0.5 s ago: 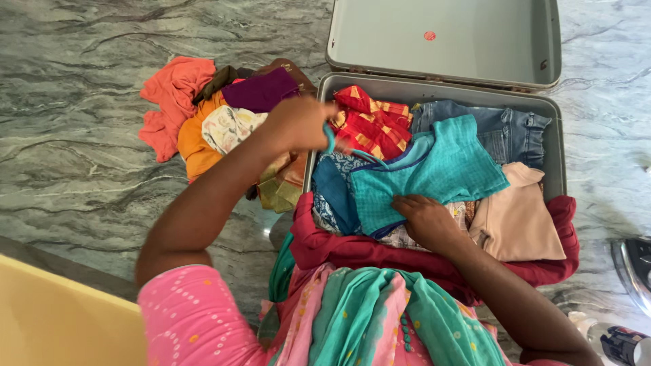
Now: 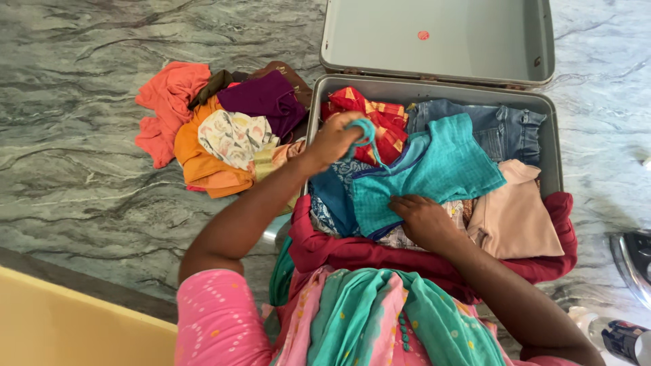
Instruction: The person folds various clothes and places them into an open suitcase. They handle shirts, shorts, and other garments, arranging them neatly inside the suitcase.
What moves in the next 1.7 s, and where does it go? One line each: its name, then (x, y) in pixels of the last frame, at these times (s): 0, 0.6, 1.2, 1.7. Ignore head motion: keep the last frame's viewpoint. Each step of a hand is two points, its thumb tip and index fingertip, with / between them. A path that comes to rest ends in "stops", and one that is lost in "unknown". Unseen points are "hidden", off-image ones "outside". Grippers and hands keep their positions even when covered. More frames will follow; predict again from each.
turquoise blouse with blue trim: (427, 171) (433, 168) (440, 165) (442, 160)
left hand: (368, 128)/(373, 131) (401, 189)/(411, 166) (391, 189)/(399, 177) (390, 189)/(414, 145)
right hand: (407, 220)/(390, 205) (404, 226)/(394, 213) (408, 208)/(407, 181) (448, 171)/(444, 164)

